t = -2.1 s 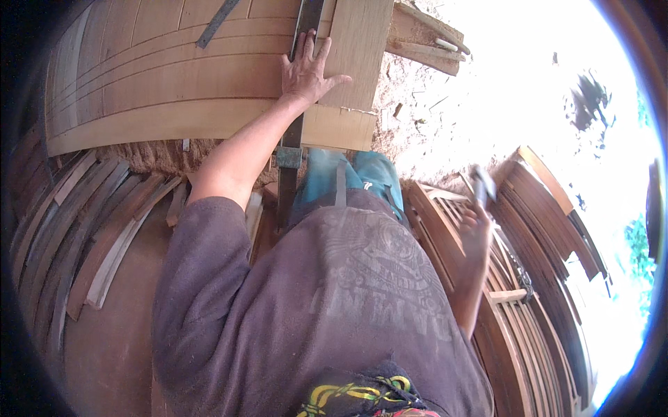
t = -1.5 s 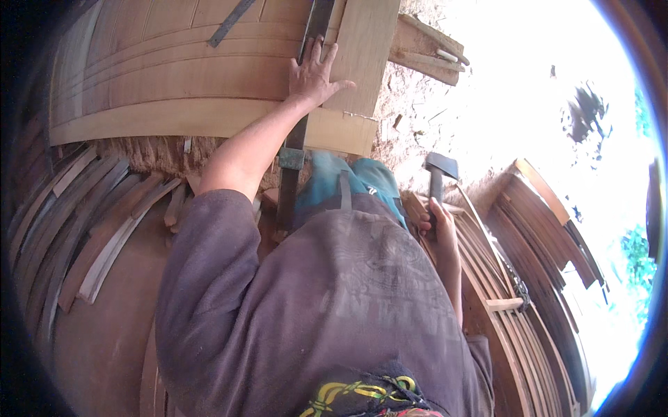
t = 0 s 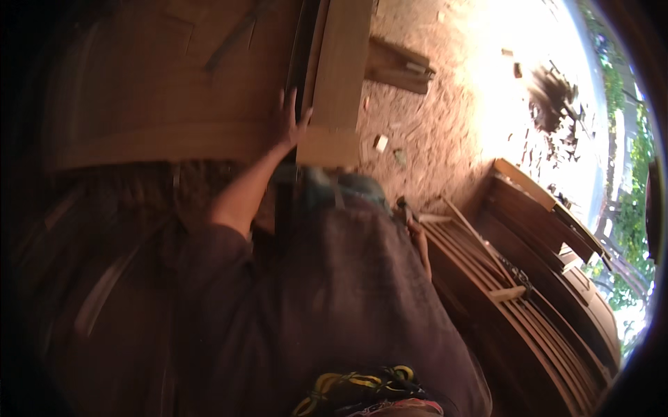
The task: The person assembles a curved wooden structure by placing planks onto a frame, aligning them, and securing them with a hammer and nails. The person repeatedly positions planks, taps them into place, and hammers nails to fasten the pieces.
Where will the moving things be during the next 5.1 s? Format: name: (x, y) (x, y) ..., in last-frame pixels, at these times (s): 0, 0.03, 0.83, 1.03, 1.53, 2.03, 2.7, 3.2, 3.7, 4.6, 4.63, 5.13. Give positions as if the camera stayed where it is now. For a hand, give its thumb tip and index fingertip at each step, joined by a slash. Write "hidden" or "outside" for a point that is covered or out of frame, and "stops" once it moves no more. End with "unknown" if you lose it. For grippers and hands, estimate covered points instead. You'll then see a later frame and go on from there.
hatchet-style hammer with dark handle: (405, 210) (406, 209) (437, 187) (444, 187) (447, 189) (386, 166) (439, 187) (479, 142) (488, 109) outside outside outside
left hand: (314, 110)/(296, 87) (314, 110)/(296, 87) (313, 140)/(297, 125) (309, 141)/(295, 125) (316, 108)/(293, 75) (323, 111)/(297, 78) (313, 99)/(276, 72) (305, 100)/(254, 87) (289, 119)/(251, 119) (363, 7)/(357, 17) (358, 4)/(353, 13) (357, 4)/(358, 20)
right hand: (411, 222)/(408, 232) (413, 220)/(408, 230) (440, 199)/(434, 204) (443, 197)/(441, 202) (452, 200)/(449, 203) (391, 183)/(391, 189) (444, 192)/(439, 198) (470, 154)/(470, 157) (489, 116)/(491, 120) outside outside outside

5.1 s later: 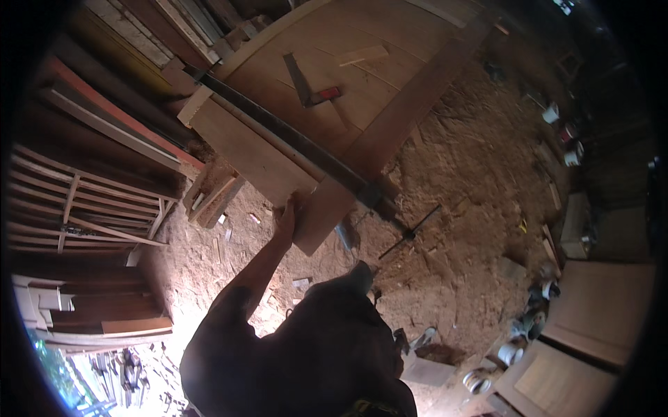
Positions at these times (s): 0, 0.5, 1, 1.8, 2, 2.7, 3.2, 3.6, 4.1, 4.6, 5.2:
hatchet-style hammer with dark handle: (401, 341) (483, 167) (423, 87) (430, 107) stops
metal try square with red handle: (303, 89) (303, 89) (303, 89) (301, 96) (308, 91) (275, 132) (200, 125) (205, 127) (209, 124) (195, 117) (198, 120)
left hand: (292, 197)/(287, 200) (284, 205)/(271, 208) (351, 325)/(335, 339) (367, 325)/(355, 340) (351, 274)/(332, 291) (280, 142)/(265, 139) (200, 137)/(199, 140) (203, 139)/(200, 144) (210, 137)/(207, 141) (189, 124)/(186, 131) (193, 123)/(189, 133)
right hand: (399, 336)/(395, 345) (479, 191)/(477, 199) (420, 105)/(422, 116) (322, 115)/(314, 99) (323, 116)/(318, 107) (330, 100)/(317, 95) (328, 99)/(325, 94) stops

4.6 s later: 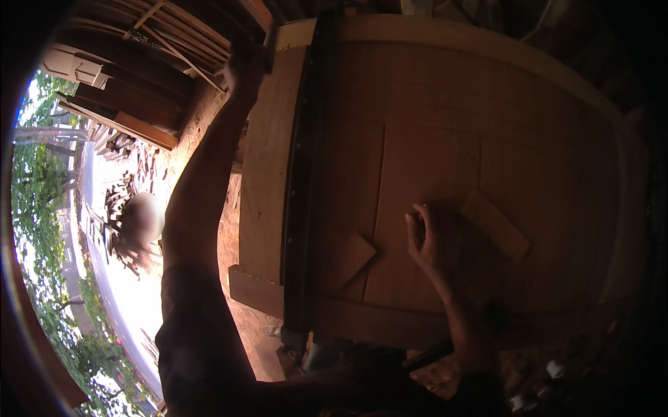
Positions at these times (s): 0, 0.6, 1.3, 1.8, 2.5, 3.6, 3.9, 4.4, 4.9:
hatchet-style hammer with dark handle: (459, 339) (459, 339) (459, 339) (459, 339) (487, 327) (290, 11) (289, 32) (427, 273) (427, 258)
metal try square with red handle: (270, 54) (278, 56) (266, 50) (314, 253) (242, 215) (244, 203) (248, 205) (237, 187) (268, 83)
left hand: (257, 58)/(252, 62) (270, 56)/(261, 60) (253, 52)/(252, 58) (314, 265)/(317, 261) (325, 220)/(314, 215) (332, 237)/(325, 231) (335, 235)/(326, 227) (271, 214)/(267, 205) (243, 91)/(246, 94)
right hand: (409, 217)/(416, 209) (412, 216)/(417, 209) (411, 217)/(416, 213) (423, 253)/(436, 239) (451, 354)/(459, 344) (302, 32)/(312, 10) (323, 70)/(339, 66) (415, 306)/(429, 299) (405, 300)/(422, 289)

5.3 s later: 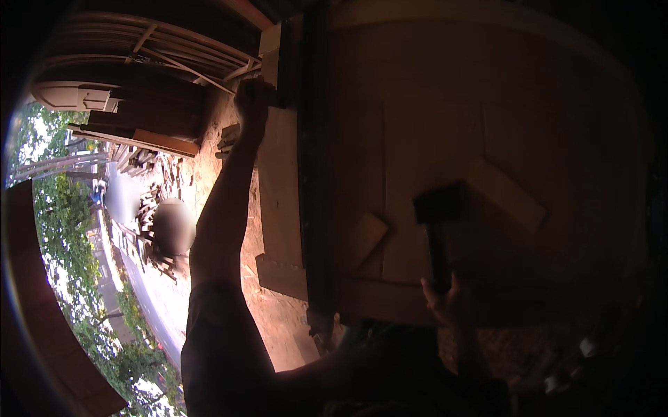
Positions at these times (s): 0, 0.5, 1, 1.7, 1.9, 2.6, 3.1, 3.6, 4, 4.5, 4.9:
hatchet-style hammer with dark handle: (438, 227) (441, 222) (438, 224) (482, 219) (501, 229) (508, 246) stops
metal try square with red handle: (283, 75) (276, 141) (275, 278) (269, 284) (338, 270) (443, 284) (385, 297) stops
long metal bar clamp: (313, 156) (313, 156) (313, 156) (313, 156) (313, 156) (313, 156) (313, 156) (356, 195) (340, 180) (319, 220) (316, 222)
left hand: (260, 80)/(263, 86) (248, 145)/(245, 148) (270, 307)/(273, 302) (269, 302)/(271, 296) (339, 297)/(347, 285) (432, 318)/(448, 311) (377, 332)/(385, 325) (334, 328)/(338, 322) (312, 335)/(312, 329) (298, 346)/(305, 353) (330, 354)/(331, 361)
right hand: (424, 281)/(441, 272) (426, 274)/(442, 278) (425, 270)/(441, 272) (463, 257)/(476, 247) (484, 294)/(507, 275) (365, 346)/(366, 341) (353, 336)/(360, 334) (371, 324)/(385, 319) (373, 301)/(375, 295) (353, 305)/(351, 310) (331, 296)/(332, 293)

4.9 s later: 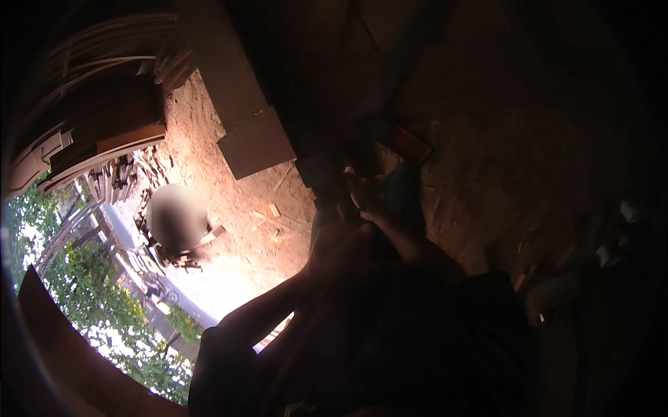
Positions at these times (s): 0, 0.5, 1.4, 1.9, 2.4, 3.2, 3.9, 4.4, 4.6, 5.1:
long metal bar clamp: (287, 89) (345, 48) (345, 25) (327, 25) (327, 25) (327, 25) (287, 36) (284, 30) (284, 23) (287, 9)
wooden panel door: (365, 52) (365, 52) (365, 52) (365, 52) (365, 52) outside outside outside outside hidden
left hand: (361, 233)/(368, 247) (365, 213)/(379, 196) (380, 224)/(379, 207) (272, 134)/(276, 112) (271, 65)/(277, 52) outside outside outside outside outside
right hand: (342, 174)/(343, 174) (363, 210)/(370, 200) (439, 184)/(448, 181) (419, 183)/(424, 183) (332, 214)/(335, 210) (342, 149)/(346, 156) (297, 158)/(307, 163) (296, 157)/(300, 158) (301, 157)/(302, 158) (313, 169)/(313, 166)

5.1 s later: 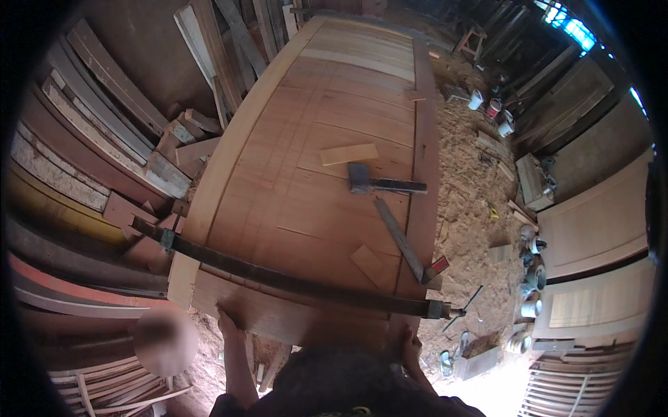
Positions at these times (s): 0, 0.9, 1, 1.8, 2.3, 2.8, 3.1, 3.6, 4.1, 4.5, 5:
long metal bar clamp: (292, 285) (311, 277) (307, 277) (305, 270) (306, 272) (300, 274) (293, 270) (292, 271) (293, 273) (296, 272) (296, 264)
wooden panel door: (329, 151) (354, 191) (359, 184) (370, 145) (360, 154) (351, 166) (329, 153) (299, 188) (298, 189) (311, 184) (303, 214)
left hand: (215, 303)/(227, 300) (204, 290)/(213, 289) (200, 289)/(209, 288) (237, 307)/(223, 304) (295, 331)/(283, 327) (241, 322)/(237, 322) (222, 291)/(222, 297) (225, 296)/(230, 300) (224, 296)/(231, 305) (221, 292)/(229, 302) (216, 289)/(224, 294)
right hand: (409, 328)/(403, 333) (399, 320)/(397, 329) (394, 323)/(393, 328) (371, 325)/(374, 319) (400, 338)/(393, 343) (398, 334)/(389, 332) (409, 331)/(400, 337) (427, 336)/(414, 348) (426, 331)/(416, 344) (412, 328)/(405, 342) (414, 329)/(403, 341)

